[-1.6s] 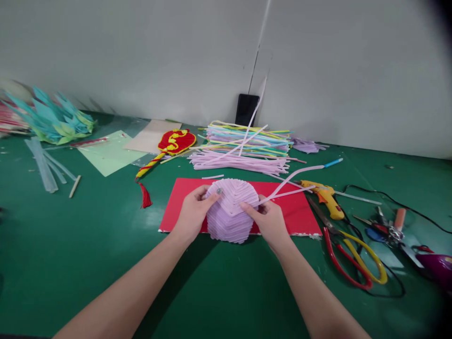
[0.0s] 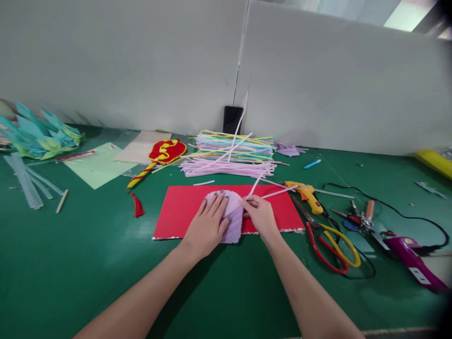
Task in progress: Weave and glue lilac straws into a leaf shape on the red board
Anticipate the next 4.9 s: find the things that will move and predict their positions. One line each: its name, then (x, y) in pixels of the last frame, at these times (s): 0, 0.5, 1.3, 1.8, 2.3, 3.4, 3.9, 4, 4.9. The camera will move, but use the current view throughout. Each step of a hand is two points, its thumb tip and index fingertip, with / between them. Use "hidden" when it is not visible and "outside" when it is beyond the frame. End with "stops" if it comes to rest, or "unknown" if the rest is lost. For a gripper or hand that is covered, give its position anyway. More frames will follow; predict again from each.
yellow hot glue gun: (306, 193) (301, 190) (331, 180) (354, 175) (345, 155) (271, 189) stops
right hand: (240, 197)/(241, 202) (304, 189)/(306, 190) (328, 187)/(337, 186) (342, 182)/(359, 183) (323, 171)/(335, 175) (262, 201)/(270, 201) stops

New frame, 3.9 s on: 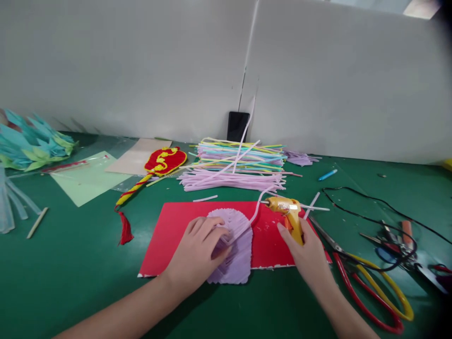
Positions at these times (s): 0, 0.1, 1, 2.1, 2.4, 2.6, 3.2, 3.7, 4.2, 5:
yellow hot glue gun: (288, 210) (288, 210) (289, 211) (286, 213) (270, 223) (268, 224) (267, 224) (267, 224) (270, 224) (280, 219)
left hand: (227, 244)/(227, 238) (227, 243)/(228, 240) (222, 281)/(229, 258) (224, 255)/(228, 244) (225, 249)/(228, 234) stops
right hand: (278, 224)/(285, 224) (278, 225)/(286, 222) (280, 227)/(285, 223) (279, 230)/(291, 219) (275, 240)/(281, 222) (275, 241)/(279, 223) (276, 242)/(278, 225) (278, 243)/(278, 224) (281, 241)/(280, 223) (290, 236)/(289, 220)

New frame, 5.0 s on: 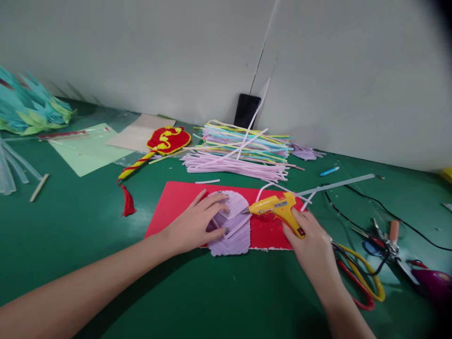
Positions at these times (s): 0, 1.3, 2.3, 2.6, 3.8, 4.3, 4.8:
yellow hot glue gun: (279, 206) (292, 202) (307, 203) stops
left hand: (224, 230)/(228, 215) (223, 231)/(228, 215) (216, 209)/(220, 200) (223, 226)/(225, 226) (232, 231)/(228, 230) (229, 227)/(227, 228) (228, 226)/(228, 228)
right hand: (286, 222)/(287, 208) (293, 217)/(300, 206) (302, 209)/(318, 205) (276, 214)/(271, 209) (260, 215)/(260, 217) stops

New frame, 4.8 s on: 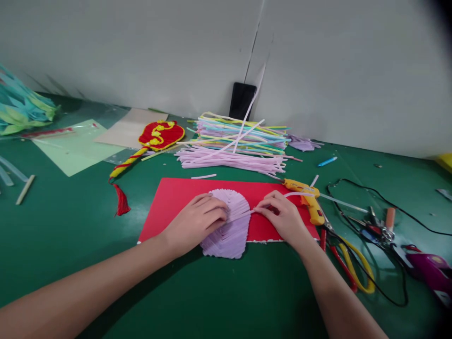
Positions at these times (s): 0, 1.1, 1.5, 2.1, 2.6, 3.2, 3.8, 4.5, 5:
left hand: (226, 221)/(226, 223) (222, 220)/(221, 224) (227, 240)/(232, 222) (233, 254)/(231, 223) stops
right hand: (256, 206)/(257, 210) (255, 206)/(256, 209) (255, 206)/(256, 209) (256, 204)/(256, 209) (254, 204)/(254, 204) (254, 209)/(247, 209) stops

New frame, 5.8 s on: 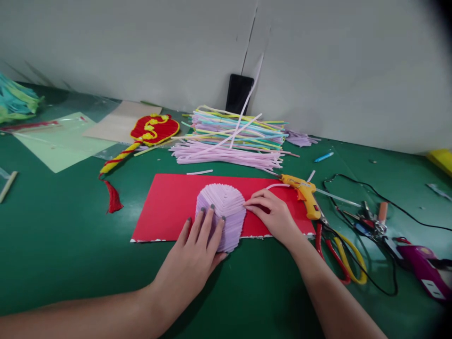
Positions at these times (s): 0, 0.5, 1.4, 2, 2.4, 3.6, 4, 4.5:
woven lilac leaf: (220, 218) (220, 218) (220, 217) (220, 217) (221, 218) (222, 184) (225, 198) (220, 207)
left hand: (225, 249)/(224, 221) (225, 251)/(222, 221) (218, 216)/(216, 216) (216, 215)/(215, 215) (209, 210)/(217, 198) (203, 186)/(186, 185) (207, 222)/(192, 218) (213, 234)/(224, 227)
right hand: (248, 205)/(243, 206) (248, 205)/(243, 206) (247, 206)/(241, 206) (248, 206)/(242, 206) (251, 206)/(245, 205) (249, 207)/(246, 198) (247, 198)/(245, 189) (237, 182)/(235, 169)

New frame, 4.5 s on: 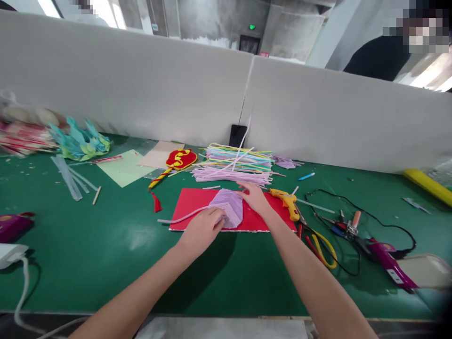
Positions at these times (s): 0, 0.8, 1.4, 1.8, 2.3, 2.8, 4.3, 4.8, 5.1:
yellow hot glue gun: (287, 200) (291, 195) (260, 196) (261, 197) (258, 198) (260, 200) (256, 199) stops
left hand: (223, 221)/(229, 218) (224, 229)/(230, 210) (241, 223)/(235, 215) (239, 218)/(234, 215) (239, 218)/(232, 218) (228, 203)/(225, 212) stops
right hand: (238, 193)/(237, 185) (290, 197)/(293, 201) (259, 202)/(263, 203) (262, 202)/(265, 204) (257, 204)/(263, 204) (256, 212)/(266, 205) (258, 210)/(262, 205) stops

